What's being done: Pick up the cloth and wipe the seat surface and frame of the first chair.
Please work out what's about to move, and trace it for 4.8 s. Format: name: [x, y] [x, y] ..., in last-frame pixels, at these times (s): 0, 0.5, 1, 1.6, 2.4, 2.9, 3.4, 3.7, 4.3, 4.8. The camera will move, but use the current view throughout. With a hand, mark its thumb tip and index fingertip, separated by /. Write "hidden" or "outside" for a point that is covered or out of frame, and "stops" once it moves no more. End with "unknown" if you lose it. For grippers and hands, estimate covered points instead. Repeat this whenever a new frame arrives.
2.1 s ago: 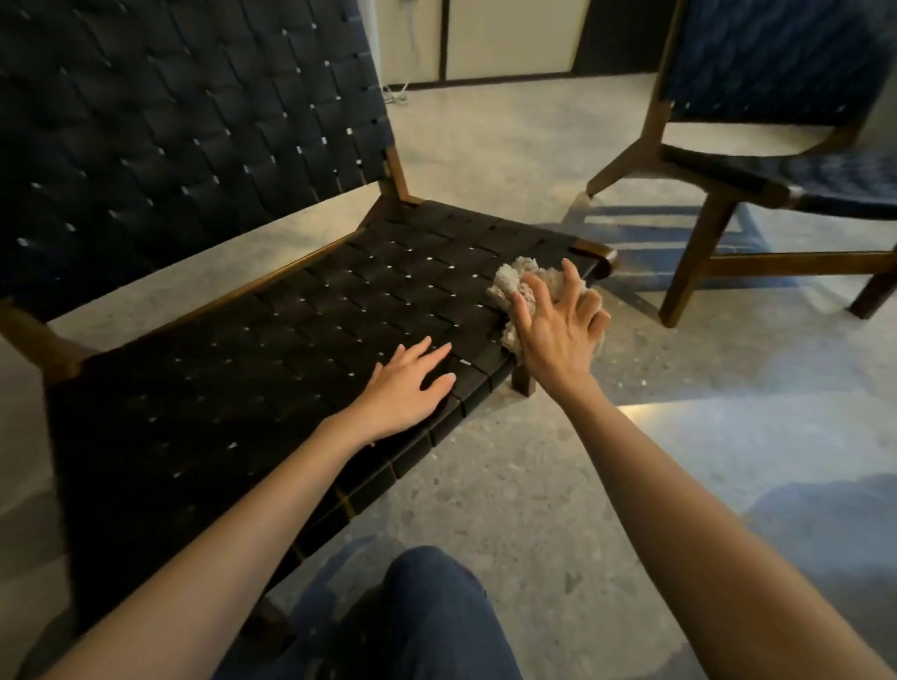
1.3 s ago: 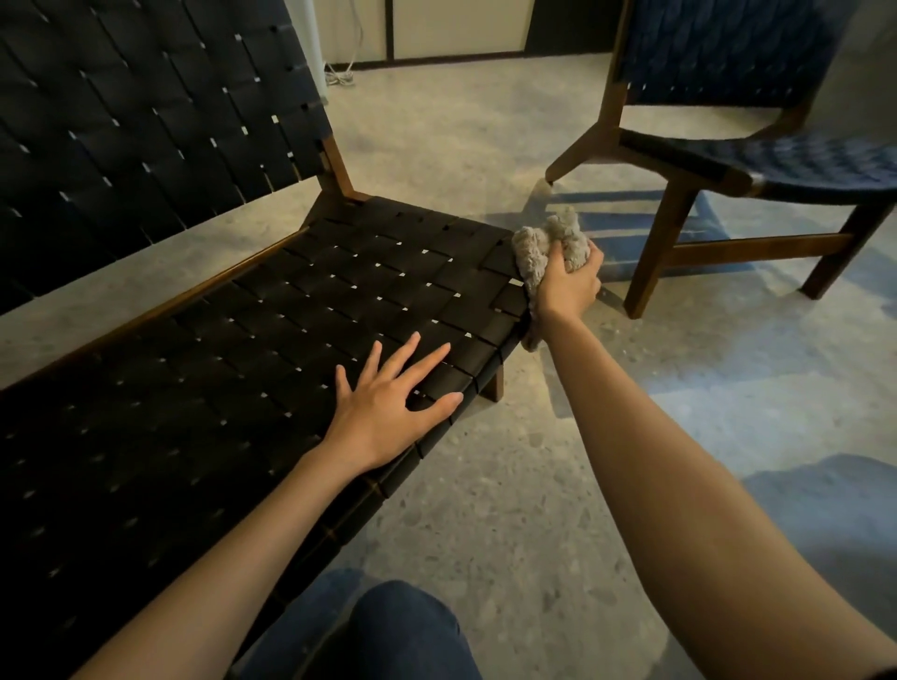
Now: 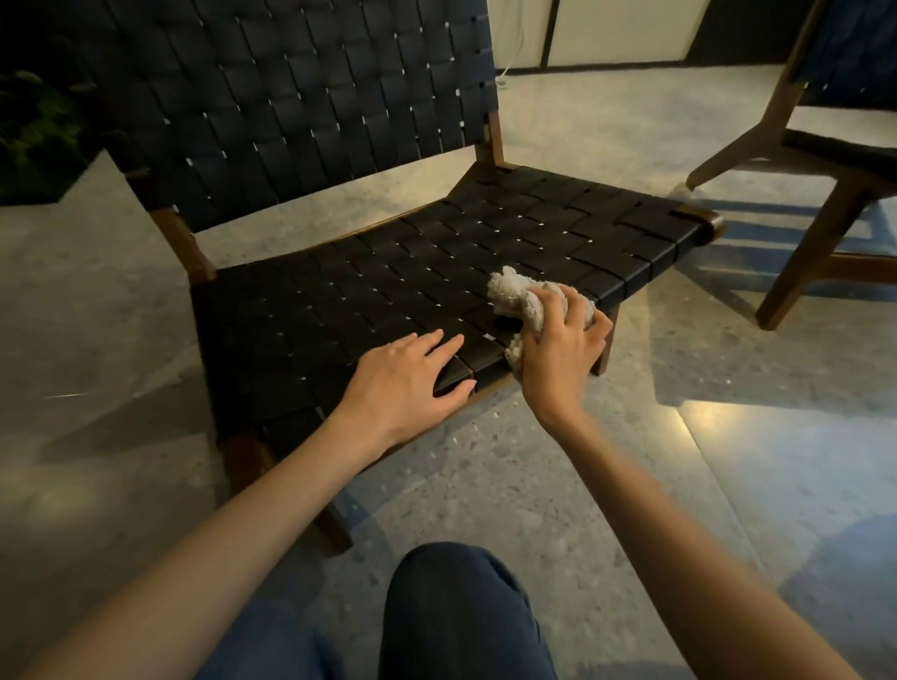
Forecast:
gray fluffy cloth: [530, 303] [542, 396] [502, 515] [436, 499] [284, 474] [272, 446] [278, 453] [265, 437] [325, 521] [329, 523]
left hand: [473, 375]/[460, 323] [485, 419]/[511, 387] [488, 488]/[492, 468] [415, 526]/[405, 492] [252, 481]/[229, 488] [254, 446]/[247, 418] [265, 455]/[260, 424] [255, 445]/[245, 411] [315, 529]/[304, 504] [319, 534]/[312, 506]
right hand: [530, 319]/[531, 288] [542, 402]/[559, 366] [503, 465]/[505, 456] [431, 448]/[430, 459] [302, 468]/[306, 445] [272, 460]/[258, 437] [282, 460]/[268, 442] [281, 446]/[278, 460] [336, 523]/[340, 483] [329, 528]/[323, 502]

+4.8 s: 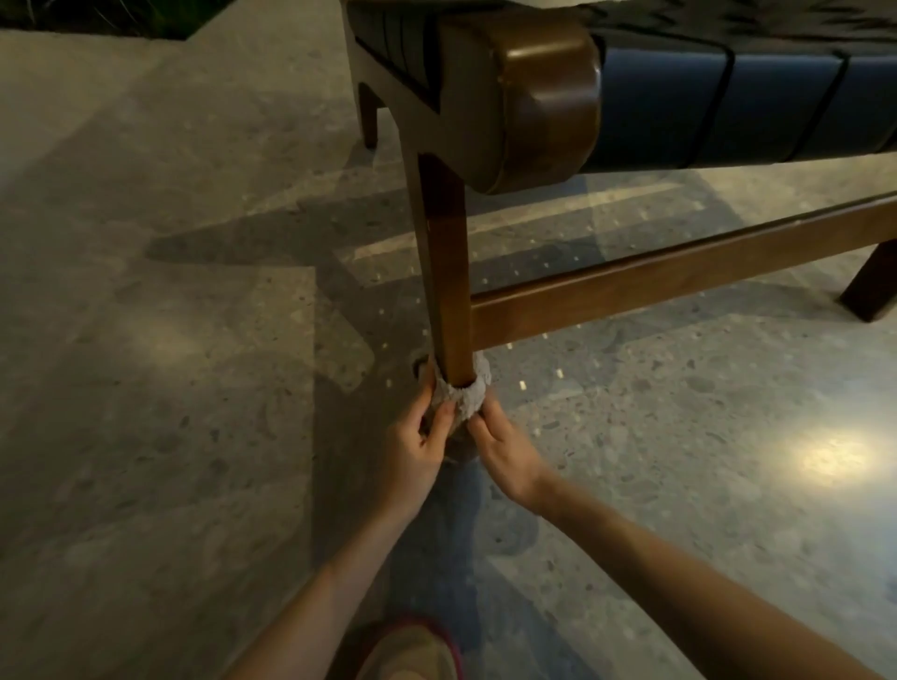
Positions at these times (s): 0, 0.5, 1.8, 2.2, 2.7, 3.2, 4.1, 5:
gray fluffy cloth: [461, 397] [459, 364] [592, 343] [567, 292] [569, 298] [600, 287] [520, 271] [704, 237]
left hand: [450, 405]/[440, 371] [453, 365]/[426, 322] [553, 313]/[546, 312] [532, 313]/[528, 277] [532, 322]/[528, 264] [583, 304]/[583, 249] [458, 313]/[479, 242] [688, 243]/[700, 211]
right hand: [464, 402]/[457, 369] [469, 390]/[461, 398] [657, 323]/[653, 291] [604, 285]/[608, 229] [591, 315]/[572, 244] [623, 295]/[626, 247] [537, 296]/[548, 231] [724, 242]/[733, 203]

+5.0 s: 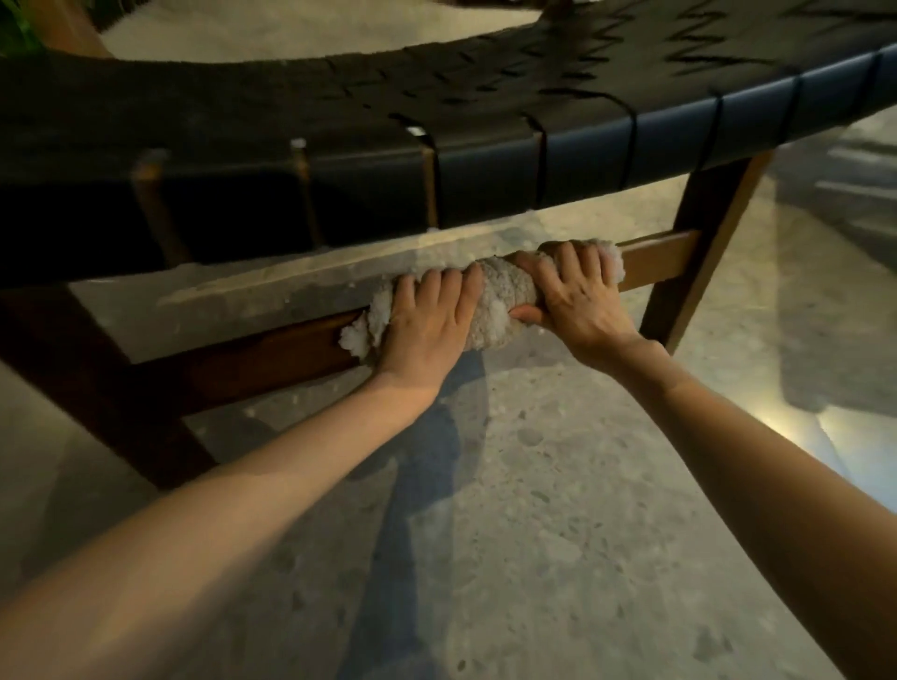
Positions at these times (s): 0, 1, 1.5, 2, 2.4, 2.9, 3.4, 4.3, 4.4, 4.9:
gray fluffy cloth: [489, 299] [381, 331] [316, 348] [566, 277] [622, 258] [599, 276] [603, 278] [262, 375] [257, 376] [476, 370]
left hand: [464, 311]/[480, 274] [346, 380]/[330, 296] [289, 408]/[264, 318] [547, 313]/[555, 232] [602, 303]/[617, 215] [592, 272]/[620, 228] [592, 268]/[629, 229] [231, 371]/[242, 326] [226, 376]/[234, 328] [443, 378]/[450, 330]
right hand: [508, 303]/[523, 259] [399, 334]/[410, 279] [345, 357]/[346, 296] [576, 292]/[594, 243] [642, 291]/[663, 229] [628, 264]/[673, 286] [636, 260]/[670, 266] [293, 363]/[323, 378] [283, 366]/[310, 377] [504, 364]/[535, 358]

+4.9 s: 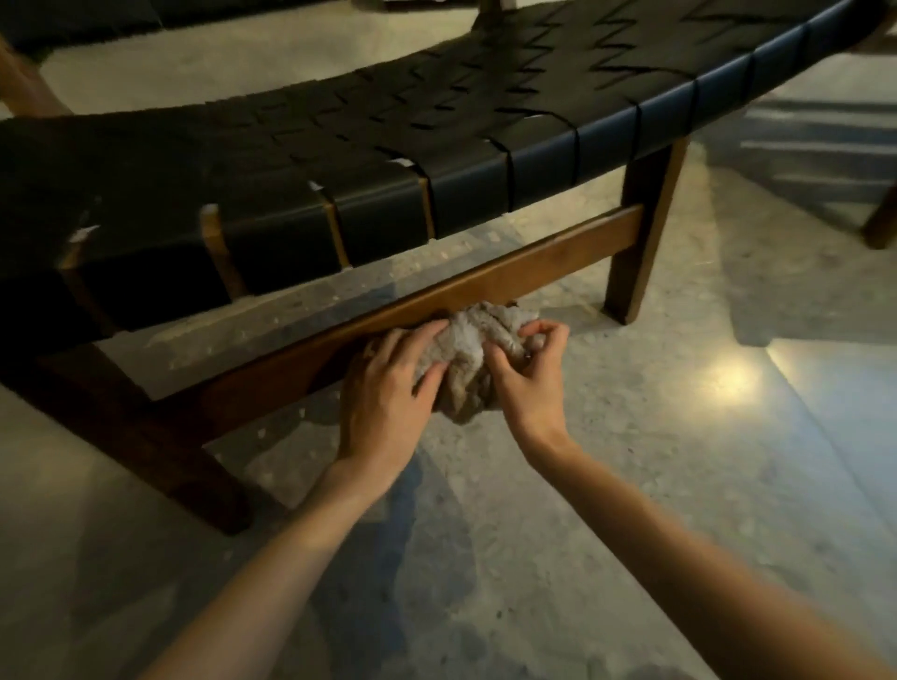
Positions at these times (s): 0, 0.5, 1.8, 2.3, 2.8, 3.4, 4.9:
gray fluffy cloth: [469, 353] [662, 245] [619, 172] [615, 159] [621, 219] [629, 198] [634, 282]
left hand: [442, 364]/[442, 321] [621, 249]/[626, 216] [575, 195]/[570, 182] [595, 216]/[593, 204] [591, 235]/[580, 224] [622, 206]/[635, 183] [632, 306]/[635, 297]
right hand: [493, 343]/[519, 334] [701, 232]/[726, 221] [642, 136]/[683, 100] [650, 99]/[673, 85] [638, 229]/[657, 200] [639, 186]/[670, 144] [650, 281]/[636, 270]

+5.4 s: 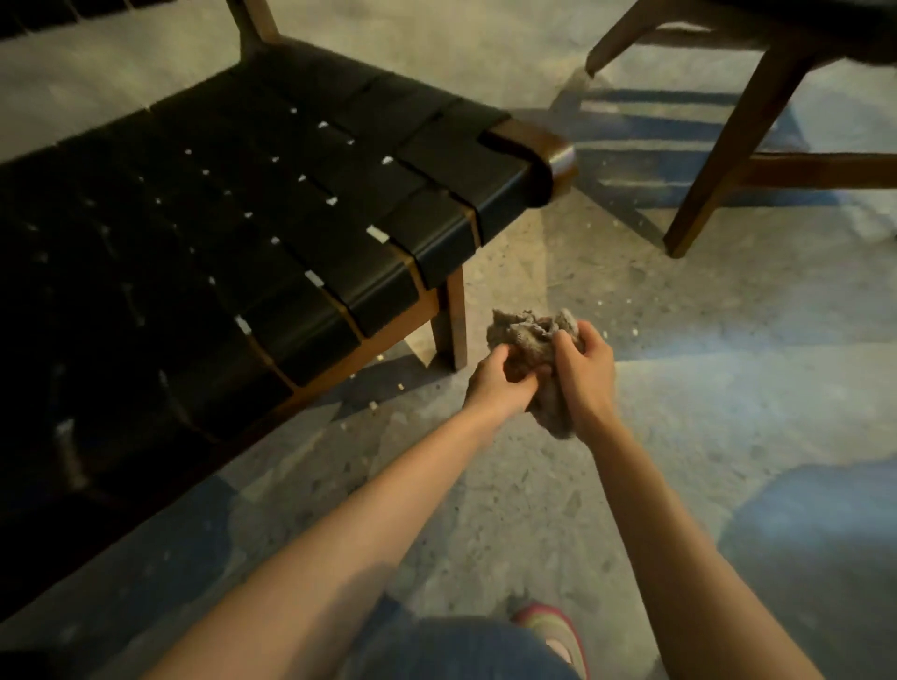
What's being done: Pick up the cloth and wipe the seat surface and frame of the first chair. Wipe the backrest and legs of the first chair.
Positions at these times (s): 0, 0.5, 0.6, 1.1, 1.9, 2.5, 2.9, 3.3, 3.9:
gray fluffy cloth: [537, 358] outside hidden hidden hidden hidden hidden hidden hidden
left hand: [542, 367]/[526, 350] outside unknown
right hand: [559, 335]/[548, 340] outside unknown

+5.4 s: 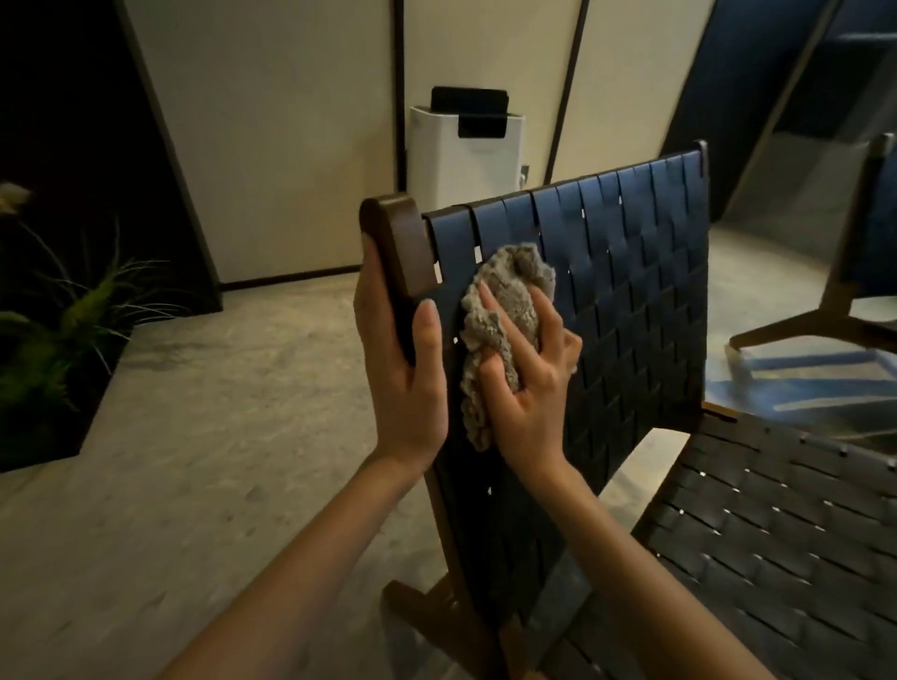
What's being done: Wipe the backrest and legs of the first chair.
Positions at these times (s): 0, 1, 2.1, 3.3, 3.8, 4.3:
gray fluffy cloth: [505, 325] [523, 311] [546, 282] [573, 237] [603, 436] [599, 247]
left hand: [423, 303]/[373, 246] [440, 379]/[399, 313] [484, 394]/[470, 318] [514, 377]/[526, 319] [531, 396]/[542, 343] [570, 359]/[584, 285]
right hand: [487, 347]/[491, 283] [492, 321]/[498, 267] [509, 261]/[527, 209] [540, 222]/[563, 185] [594, 433]/[604, 399] [604, 224]/[614, 186]

